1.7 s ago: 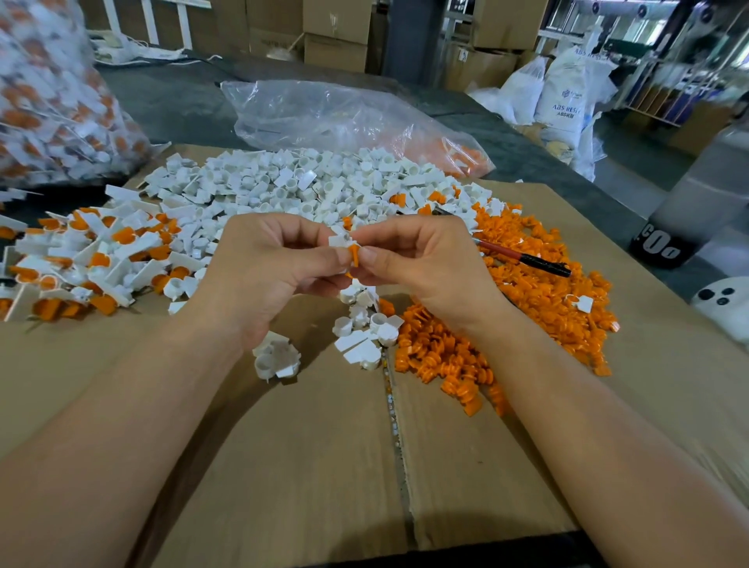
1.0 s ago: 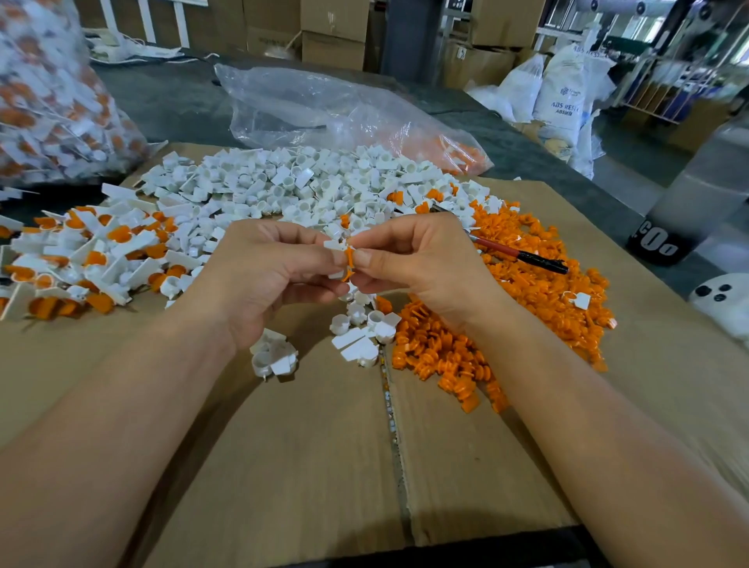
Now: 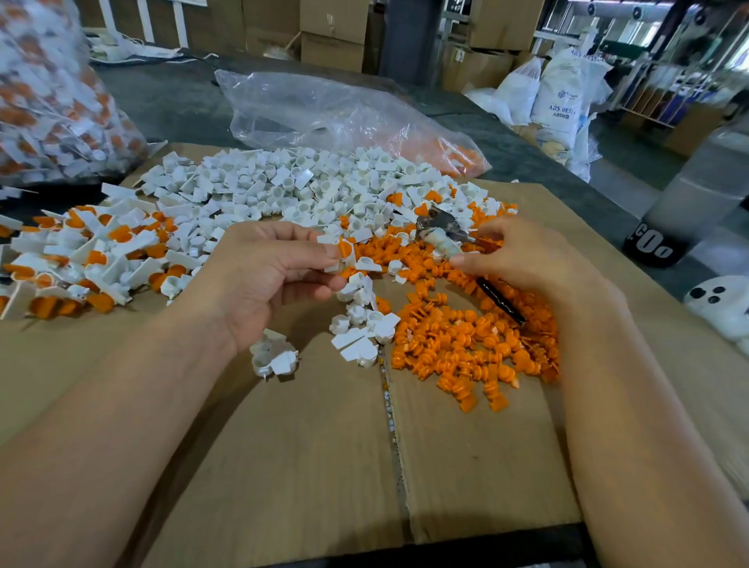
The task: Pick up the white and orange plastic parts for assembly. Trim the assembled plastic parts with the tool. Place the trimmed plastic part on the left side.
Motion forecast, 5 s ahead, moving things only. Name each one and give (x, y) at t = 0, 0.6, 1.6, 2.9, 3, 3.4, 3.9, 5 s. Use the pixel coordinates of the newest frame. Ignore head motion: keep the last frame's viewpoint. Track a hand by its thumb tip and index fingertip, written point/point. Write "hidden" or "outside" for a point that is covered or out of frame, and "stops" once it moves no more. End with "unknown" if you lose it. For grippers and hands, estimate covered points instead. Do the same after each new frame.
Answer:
red-handled cutting pliers: (454, 239) (454, 241) (364, 222) (346, 237) (345, 235) (380, 214) (449, 225) (445, 243)
white and orange plastic assembly: (338, 247) (332, 245) (294, 199) (285, 212) (284, 210) (283, 202) hidden hidden
left hand: (345, 259)/(336, 252) (335, 257)/(330, 249) (303, 202)/(297, 201) (299, 223)/(293, 217) (299, 224)/(293, 215) (291, 208)/(290, 208) (126, 174)/(148, 168) (255, 264)/(250, 258)
right hand: (444, 257)/(471, 228) (464, 279)/(479, 231) (364, 253)/(375, 227) (351, 267)/(375, 272) (352, 265)/(373, 270) (376, 248)/(392, 221) (433, 248)/(471, 223) (426, 265)/(464, 235)

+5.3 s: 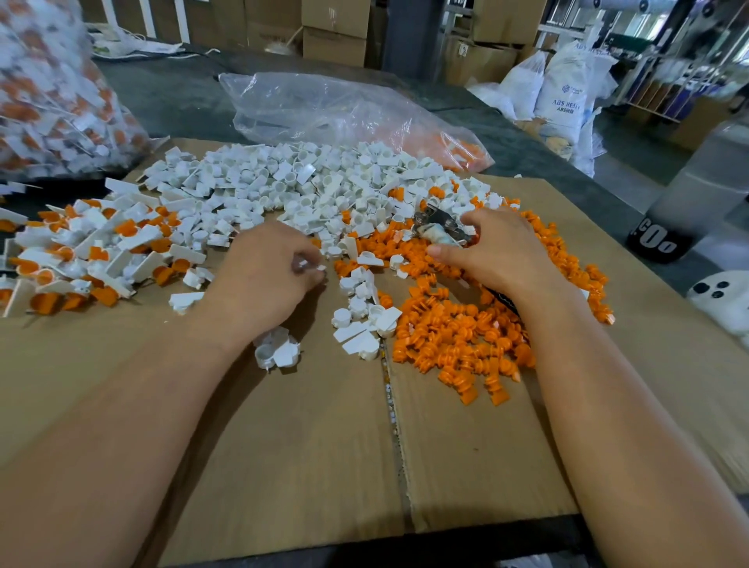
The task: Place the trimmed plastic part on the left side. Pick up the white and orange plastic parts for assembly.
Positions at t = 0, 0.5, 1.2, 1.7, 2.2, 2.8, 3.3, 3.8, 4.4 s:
red-handled cutting pliers: (445, 232) (491, 247) stops
white plastic clip: hidden hidden (335, 281) (342, 254) (346, 247) (348, 251) (340, 238) stops
orange plastic cap: hidden hidden hidden (374, 247) (356, 255) (359, 255) (351, 249) stops
left hand: (321, 259)/(318, 249) (333, 233)/(330, 240) (340, 290)/(334, 257) (359, 277)/(356, 230) (369, 275)/(364, 223) (351, 260)/(359, 236) (347, 256)/(344, 236) (351, 258)/(345, 242) (350, 256)/(343, 251)
right hand: (425, 245)/(458, 217) (375, 263)/(378, 264) (366, 292)/(367, 289) (363, 248)/(373, 246) (353, 253)/(353, 250) (360, 256)/(353, 251) (337, 267)/(339, 234) (344, 260)/(340, 215) (343, 265)/(341, 209)

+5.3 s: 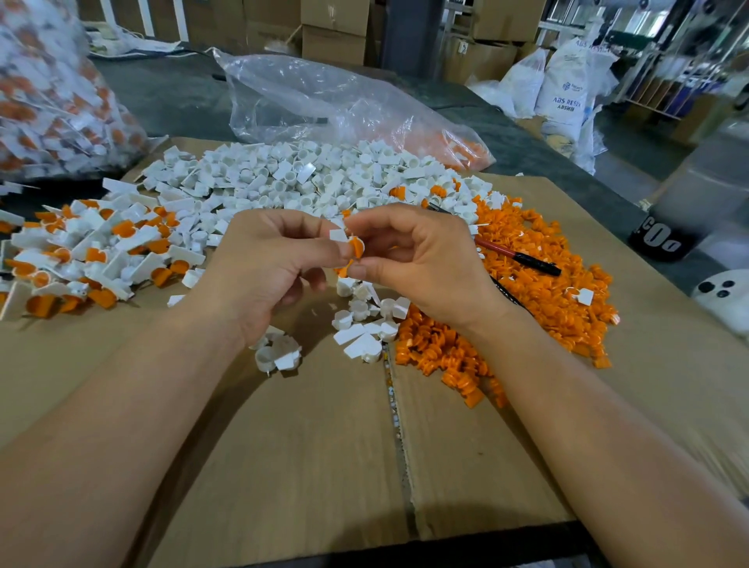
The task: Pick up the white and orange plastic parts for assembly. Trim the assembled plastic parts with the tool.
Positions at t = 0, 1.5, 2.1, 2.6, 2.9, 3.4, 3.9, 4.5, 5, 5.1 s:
red-handled cutting pliers: (494, 247) (494, 247) (494, 247) (494, 247) (494, 247) (494, 247) (494, 247) (452, 240) (452, 236) (449, 222)
white plastic clip: (341, 237) (340, 237) (343, 233) (341, 232) (341, 233) (339, 244) (340, 240) (331, 230) (325, 226) (319, 222)
orange plastic cap: (356, 247) (355, 247) (357, 244) (356, 242) (355, 243) (351, 244) (353, 245) (344, 238) (341, 231) (336, 226)
left hand: (361, 257)/(342, 249) (350, 256)/(345, 251) (357, 251)/(351, 246) (355, 252)/(348, 245) (356, 252)/(343, 244) (352, 254)/(342, 245) (353, 259)/(345, 251) (344, 248)/(335, 239) (341, 242)/(332, 232) (338, 237)/(327, 227)
right hand: (347, 273)/(343, 225) (350, 254)/(345, 227) (354, 260)/(351, 230) (357, 260)/(350, 232) (357, 257)/(349, 231) (349, 257)/(342, 216) (352, 255)/(346, 230) (445, 269)/(480, 238) (464, 264)/(478, 230) (466, 250)/(478, 217)

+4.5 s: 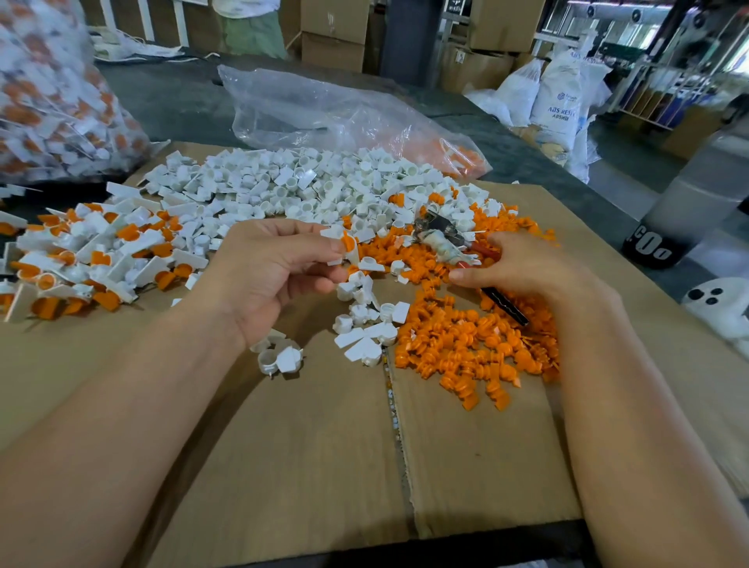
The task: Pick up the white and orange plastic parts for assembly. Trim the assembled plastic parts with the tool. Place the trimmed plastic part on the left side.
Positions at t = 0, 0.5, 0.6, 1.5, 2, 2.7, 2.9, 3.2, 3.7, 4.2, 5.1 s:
red-handled cutting pliers: (451, 246) (450, 243) (448, 229) (367, 223) (359, 227) (350, 230) (358, 228) (408, 222) (442, 230) (444, 245) (438, 237)
white plastic clip: (335, 235) (329, 232) (323, 228) (299, 195) (294, 203) (287, 206) (293, 203) (277, 190) hidden hidden hidden
orange plastic cap: (348, 244) (344, 236) (340, 232) (314, 195) (308, 202) (302, 204) (307, 202) (267, 177) hidden hidden hidden
left hand: (348, 253)/(339, 245) (344, 248)/(335, 238) (341, 243)/(331, 232) (314, 202)/(306, 198) (307, 211)/(305, 205) (302, 223)/(296, 212) (310, 213)/(299, 205) (265, 187)/(276, 190) (166, 183)/(194, 178) (289, 253)/(288, 242) (343, 270)/(345, 258)
right hand: (444, 274)/(477, 245) (462, 270)/(475, 237) (465, 255)/(475, 224) (375, 255)/(376, 235) (376, 262)/(376, 258) (373, 263)/(380, 264) (374, 263)/(374, 248) (406, 253)/(423, 210) (428, 255)/(463, 227) (426, 269)/(466, 235) (411, 238)/(429, 214)

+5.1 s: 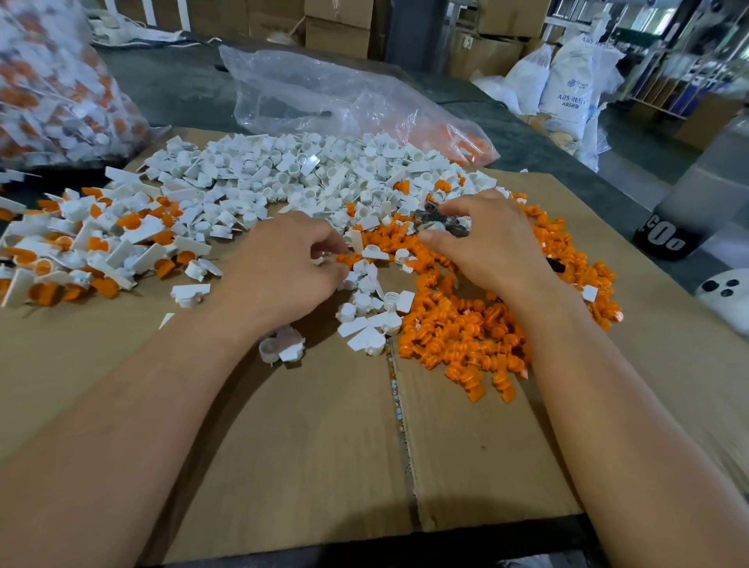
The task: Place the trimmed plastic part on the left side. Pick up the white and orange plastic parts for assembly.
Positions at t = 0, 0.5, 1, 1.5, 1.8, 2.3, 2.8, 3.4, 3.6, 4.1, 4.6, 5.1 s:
red-handled cutting pliers: (445, 223) (508, 245) stops
white plastic clip: (326, 256) (348, 240) (341, 225) (349, 226) (352, 227) (351, 227) (357, 234) stops
orange plastic cap: hidden hidden (418, 294) (408, 246) (405, 241) (392, 234) (378, 230) (371, 237) stops
left hand: (346, 258)/(348, 246) (351, 241)/(343, 236) (337, 229)/(346, 209) (344, 223)/(350, 222) (347, 224)/(354, 221) (348, 224)/(355, 222) (358, 227)/(362, 236) (362, 241)/(365, 235) (363, 240)/(366, 237) (367, 244)/(367, 244) stops
right hand: (417, 226)/(435, 201) (393, 234)/(395, 232) (411, 290)/(401, 284) (406, 236)/(401, 235) (399, 243)/(396, 237) (385, 234)/(382, 225) (369, 233)/(368, 220) (362, 240)/(361, 228) (363, 242)/(363, 231) (364, 245)/(364, 237) (364, 245)/(361, 237) (364, 244)/(355, 228)

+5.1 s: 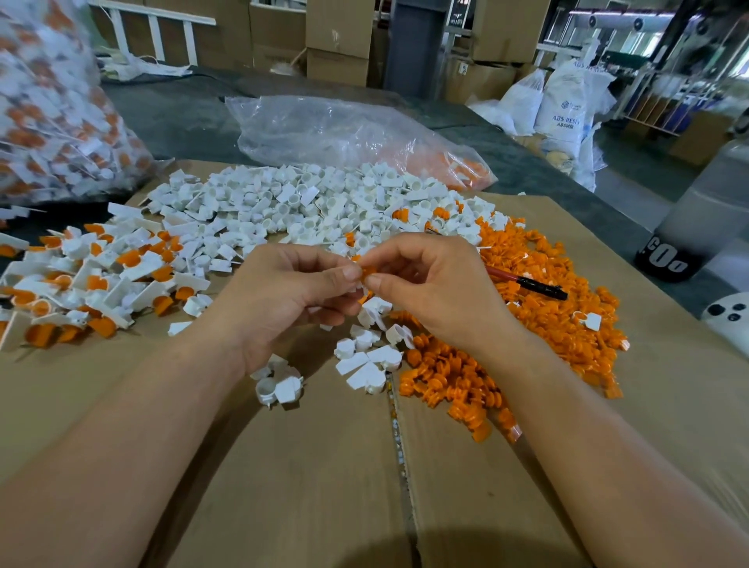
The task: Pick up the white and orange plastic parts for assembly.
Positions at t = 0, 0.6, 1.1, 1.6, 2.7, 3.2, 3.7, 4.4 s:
orange plastic cap: (366, 273) (369, 267) (370, 270) (368, 270) (358, 261) (356, 267) (358, 259) (352, 261)
left hand: (360, 279)/(363, 280) (357, 288)/(362, 269) (358, 292)/(363, 273) (358, 294)/(360, 273) (362, 297)/(349, 272) (367, 300)/(366, 257) (368, 286)/(368, 250) (362, 285)/(361, 255)
right hand: (360, 278)/(350, 264) (362, 274)/(365, 266) (364, 275)/(372, 271) (364, 275)/(367, 270) (356, 270)/(356, 256) (355, 272)/(355, 257) (351, 266)/(359, 247) (355, 272)/(351, 253)

